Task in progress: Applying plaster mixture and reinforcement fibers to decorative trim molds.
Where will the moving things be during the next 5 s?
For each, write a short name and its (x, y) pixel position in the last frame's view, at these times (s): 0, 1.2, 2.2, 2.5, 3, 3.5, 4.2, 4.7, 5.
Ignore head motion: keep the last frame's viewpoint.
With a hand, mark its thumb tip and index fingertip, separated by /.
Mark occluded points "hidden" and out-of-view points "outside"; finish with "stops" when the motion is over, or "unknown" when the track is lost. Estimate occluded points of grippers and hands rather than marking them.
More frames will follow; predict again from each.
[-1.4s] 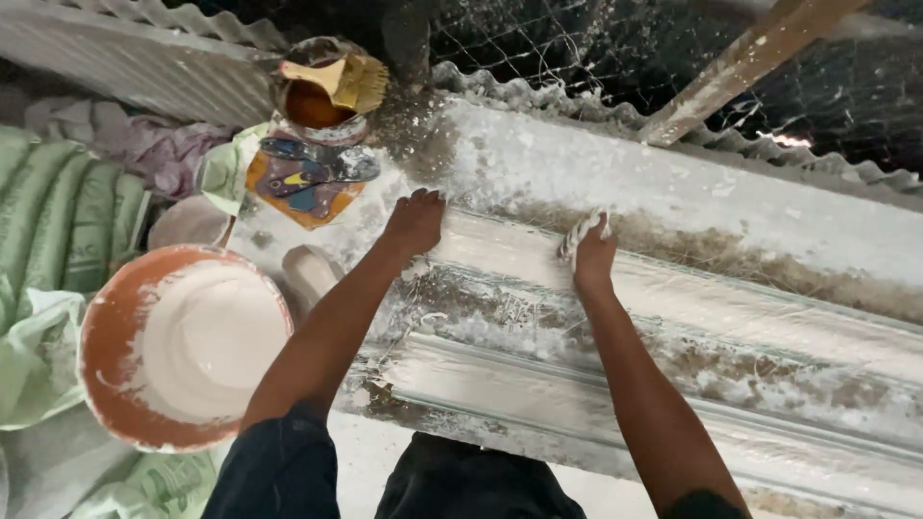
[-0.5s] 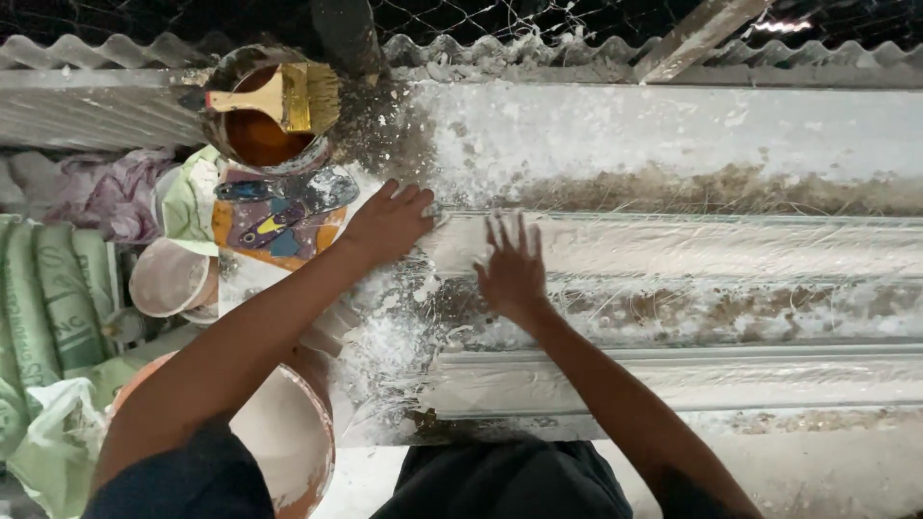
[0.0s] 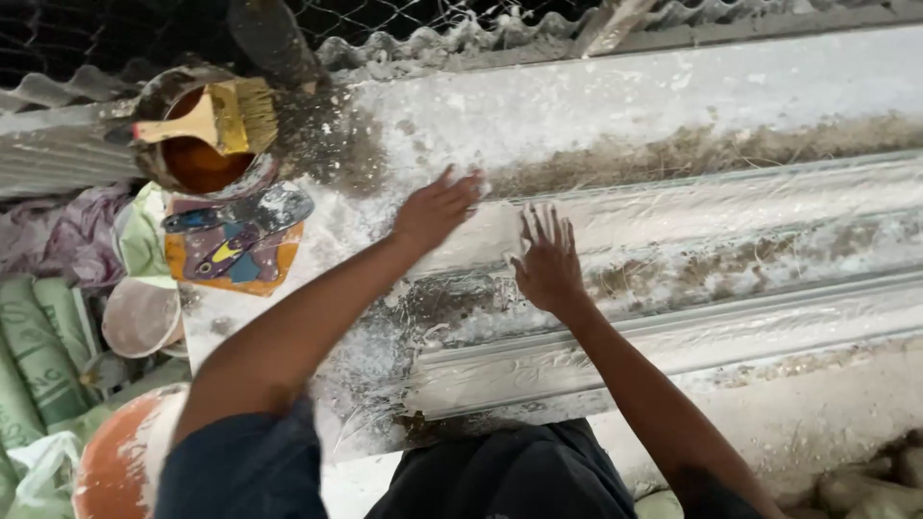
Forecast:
left hand: (444, 217)/(473, 207) (706, 147)/(718, 138) (910, 136)/(912, 127) (921, 179)/outside (821, 161)/(814, 156) (779, 168)/(790, 157) outside (761, 161)/(767, 154) (737, 163)/(754, 155)
right hand: (514, 254)/(532, 207) (804, 210)/(835, 170) outside outside (906, 181)/(899, 156) outside (907, 158)/(909, 134) (900, 142)/(894, 125) (920, 165)/(912, 150)

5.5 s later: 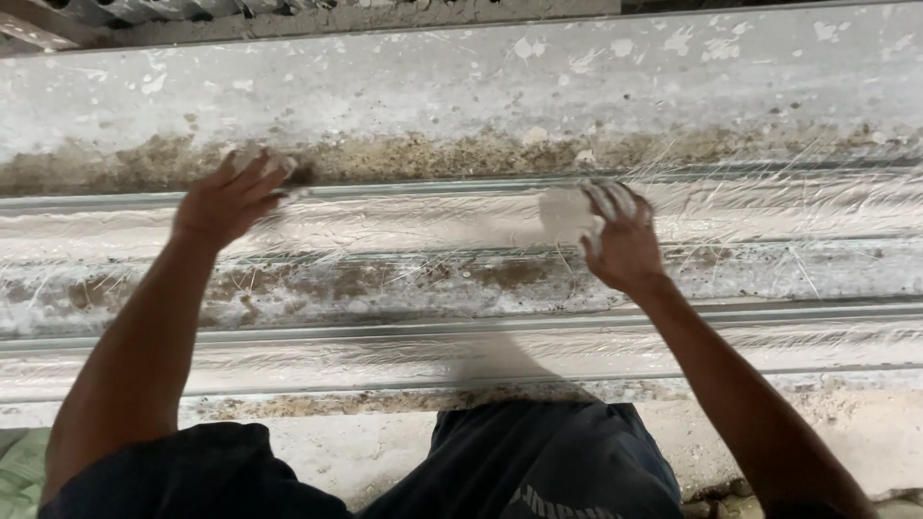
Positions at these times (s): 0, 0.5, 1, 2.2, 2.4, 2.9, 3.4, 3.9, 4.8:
left hand: (240, 203)/(283, 197) (452, 203)/(482, 198) (628, 198)/(665, 191) (902, 217)/outside outside outside outside outside outside
right hand: (582, 234)/(592, 211) (604, 254)/(616, 216) (658, 263)/(694, 225) outside outside outside outside outside outside

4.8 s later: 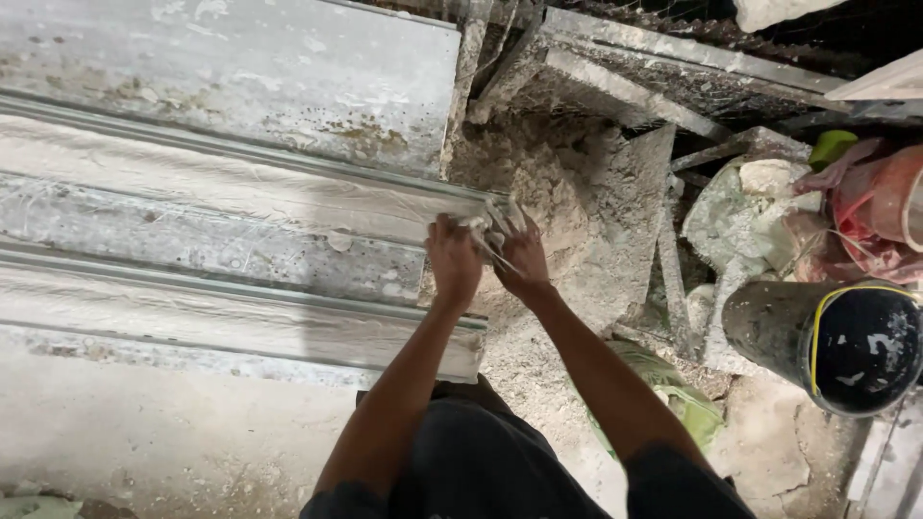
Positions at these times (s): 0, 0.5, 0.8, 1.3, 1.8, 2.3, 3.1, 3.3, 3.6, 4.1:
left hand: (474, 235)/(470, 226) (485, 249)/(472, 211) (492, 249)/(472, 219) (495, 271)/(496, 254) (456, 263)/(448, 261) (376, 246)/(371, 249) (154, 159)/(146, 154) (47, 110)/(45, 108) outside outside
right hand: (491, 240)/(488, 235) (504, 235)/(523, 207) (506, 223)/(527, 204) (505, 217)/(522, 200) (501, 241)/(497, 206) (380, 230)/(359, 188) (142, 137)/(102, 89) (36, 92)/(2, 47) outside outside

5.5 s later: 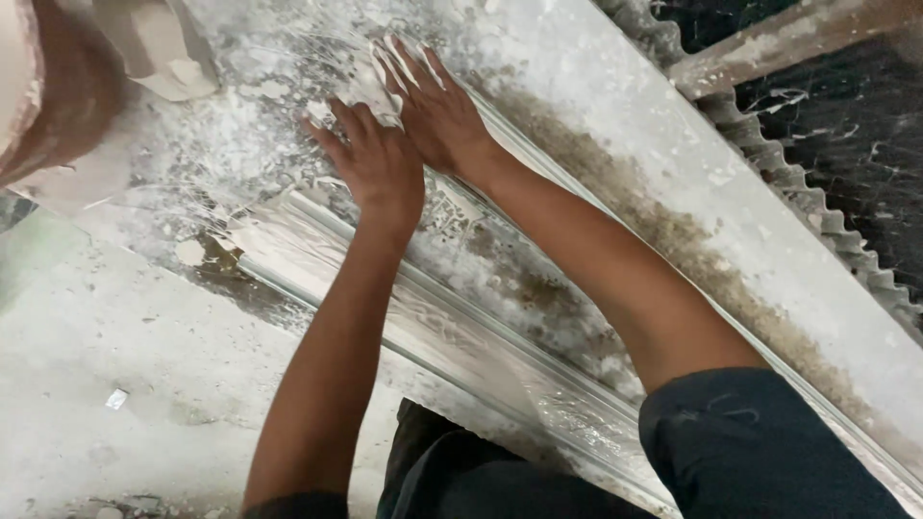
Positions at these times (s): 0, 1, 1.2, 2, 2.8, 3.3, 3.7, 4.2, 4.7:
left hand: (397, 157)/(378, 130) (434, 206)/(417, 179) (484, 312)/(465, 290) outside outside outside outside outside outside
right hand: (398, 120)/(381, 63) (501, 246)/(527, 212) (563, 313)/(592, 279) (721, 453)/(741, 426) outside outside outside outside (757, 476)/(761, 457)

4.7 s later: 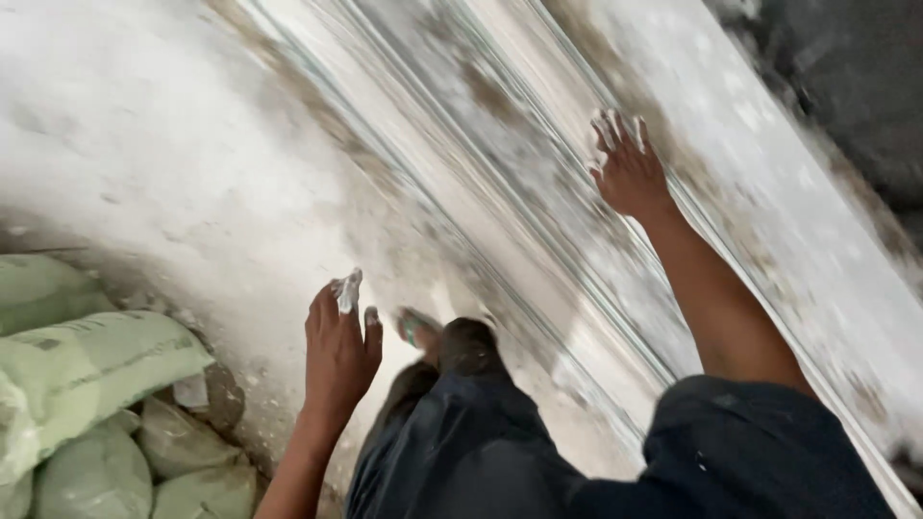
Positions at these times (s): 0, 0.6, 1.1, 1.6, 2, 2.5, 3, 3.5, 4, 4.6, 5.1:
left hand: (375, 316)/(356, 276) (224, 16)/outside outside outside outside outside outside outside outside outside outside
right hand: (593, 171)/(603, 138) outside outside outside outside outside outside outside outside outside outside

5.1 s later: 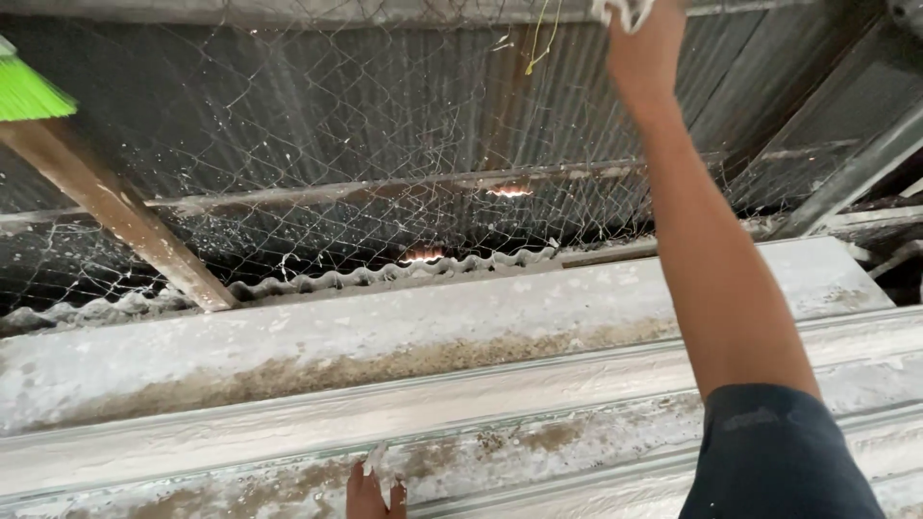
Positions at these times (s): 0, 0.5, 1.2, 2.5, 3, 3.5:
yellow-green string loop: hidden hidden (528, 392) hidden hidden (423, 483)
left hand: (391, 488)/(378, 456) (402, 487)/(394, 457) (513, 428)/(508, 409) outside/(551, 1) (488, 164)/(471, 162) outside

